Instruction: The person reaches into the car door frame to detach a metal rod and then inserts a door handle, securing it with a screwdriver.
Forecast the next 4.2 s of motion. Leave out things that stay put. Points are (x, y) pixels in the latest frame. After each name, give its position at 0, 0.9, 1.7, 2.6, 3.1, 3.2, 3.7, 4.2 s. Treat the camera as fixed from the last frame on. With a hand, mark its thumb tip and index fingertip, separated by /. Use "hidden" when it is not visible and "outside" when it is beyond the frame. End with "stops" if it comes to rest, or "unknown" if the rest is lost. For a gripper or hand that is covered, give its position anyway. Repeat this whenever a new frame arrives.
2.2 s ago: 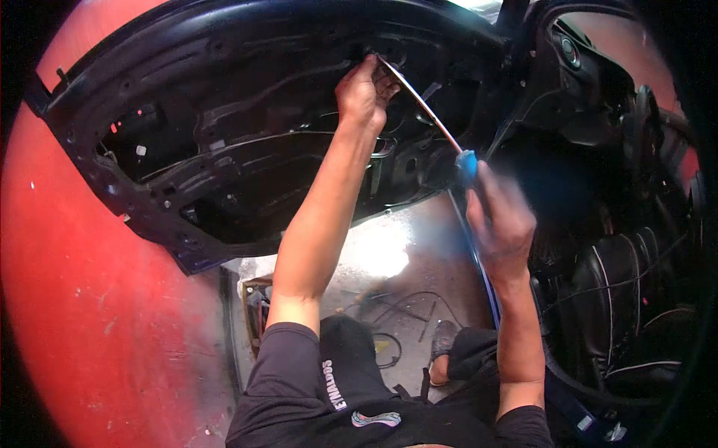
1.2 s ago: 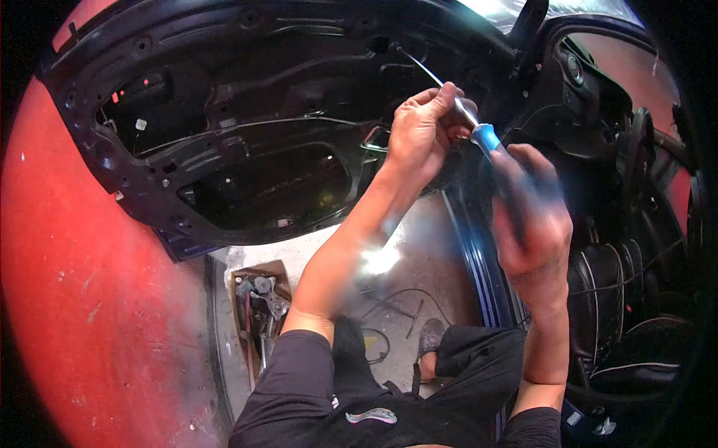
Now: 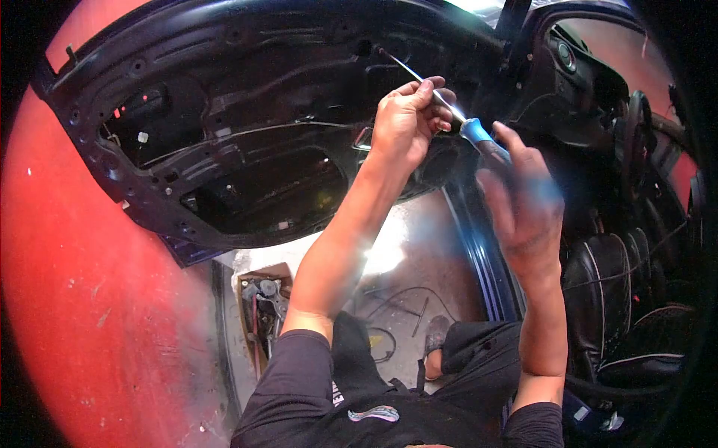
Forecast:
long screwdriver with blue and black handle: (462, 120) (468, 154) (461, 198) (461, 194) (463, 172) (462, 169) (458, 147) (460, 138)
chrome interior door handle: (363, 139) (363, 139) (383, 127) (384, 52) stops
left hand: (426, 80)/(440, 83) (383, 56)/(389, 62) (372, 139)/(399, 109) (383, 74)/(403, 43) (374, 73)/(387, 46) (372, 73)/(387, 43) (373, 73)/(386, 41) (372, 72)/(379, 45)
right hand: (491, 168)/(499, 131) (482, 197)/(487, 170) (465, 238)/(468, 219) (470, 235)/(472, 217) (476, 221)/(483, 199) (476, 216)/(481, 195) (474, 182)/(480, 161) (476, 172)/(483, 150)

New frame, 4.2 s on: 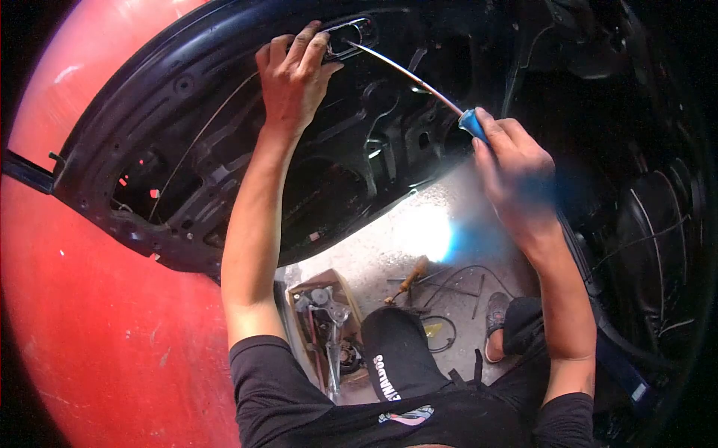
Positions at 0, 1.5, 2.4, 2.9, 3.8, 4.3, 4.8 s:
long screwdriver with blue and black handle: (451, 106) (449, 107) (452, 107) (454, 110) (453, 109) (456, 107) (468, 101)
left hand: (337, 64)/(327, 34) (336, 63)/(340, 40) (355, 51)/(346, 41) (354, 52)/(345, 42) (354, 51)/(344, 40) (357, 51)/(345, 43) (353, 54)/(344, 47)
right hand: (481, 142)/(482, 113) (480, 141)/(477, 109) (478, 140)/(479, 110) (480, 142)/(481, 117) (483, 137)/(476, 127) (484, 137)/(476, 129) (498, 133)/(500, 116)

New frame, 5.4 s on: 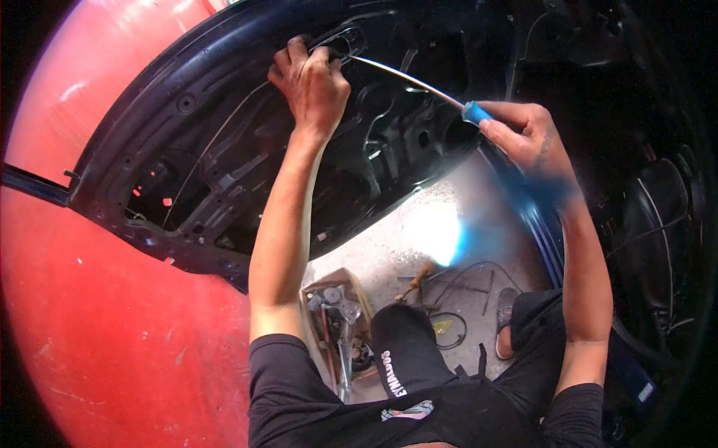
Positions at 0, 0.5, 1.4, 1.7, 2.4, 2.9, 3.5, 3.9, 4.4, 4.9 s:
long screwdriver with blue and black handle: (452, 102) (449, 107) (413, 137) (415, 138) (433, 142) (438, 144) (421, 140) (415, 142) (416, 142) (415, 134)
left hand: (339, 62)/(330, 53) (341, 60)/(335, 50) (336, 66)/(333, 49) (333, 67)/(322, 40) (327, 72)/(313, 37) (329, 71)/(318, 33) (322, 72)/(304, 37) (323, 70)/(307, 38) (327, 73)/(310, 38) (330, 73)/(314, 38)
right hand: (485, 124)/(481, 117) (482, 131)/(477, 117) (438, 176)/(438, 158) (440, 177)/(439, 158) (461, 185)/(459, 163) (464, 186)/(465, 162) (447, 182)/(446, 160) (436, 184)/(436, 163) (437, 182)/(437, 162) (438, 174)/(438, 152)

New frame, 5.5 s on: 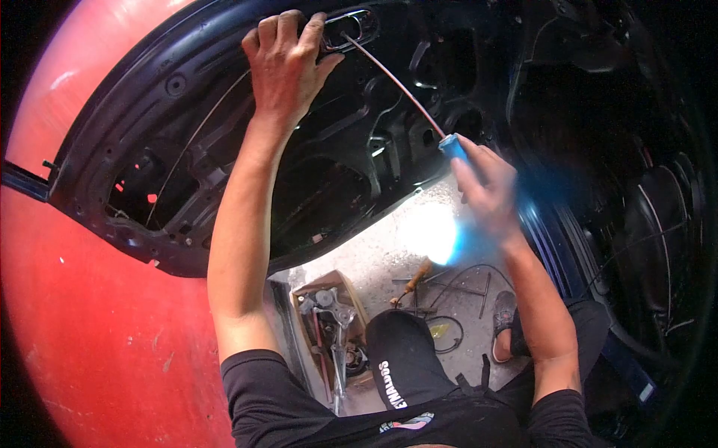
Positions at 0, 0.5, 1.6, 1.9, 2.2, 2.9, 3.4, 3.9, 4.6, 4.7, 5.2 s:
long screwdriver with blue and black handle: (434, 124) (441, 117) (434, 75) (444, 69) (450, 74) (441, 81) (440, 76) (440, 74) (448, 75) (446, 76) (432, 84)
chrome interior door handle: (346, 31) (344, 31) (336, 32) (336, 32) stops
left hand: (340, 58)/(325, 17) (339, 58)/(323, 17) (333, 58)/(320, 18) (335, 56)/(321, 18) (375, 42)/(412, 48) (371, 39)/(397, 37) (369, 36)/(393, 37) (361, 29)/(382, 34) (368, 28)/(383, 34) (363, 29)/(382, 35) (328, 49)/(345, 64)
right hand: (458, 164)/(457, 144) (470, 156)/(469, 131) (492, 111)/(472, 62) (505, 71)/(468, 53) (511, 78)/(474, 62) (506, 145)/(497, 99) (505, 163)/(504, 96) (503, 145)/(510, 100) (506, 148)/(516, 91) (503, 151)/(514, 95) (487, 152)/(493, 107)

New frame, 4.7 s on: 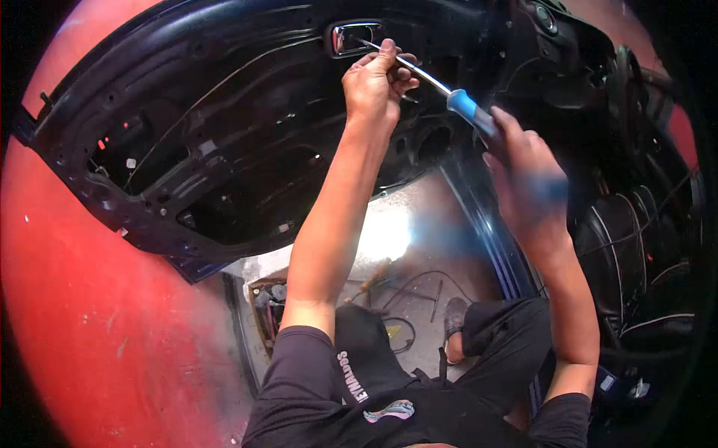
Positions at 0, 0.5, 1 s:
left hand: (384, 42)/(396, 50) (344, 50)/(355, 67) (348, 51)/(352, 69)
right hand: (486, 150)/(498, 114) (471, 151)/(481, 121) (478, 138)/(479, 118)

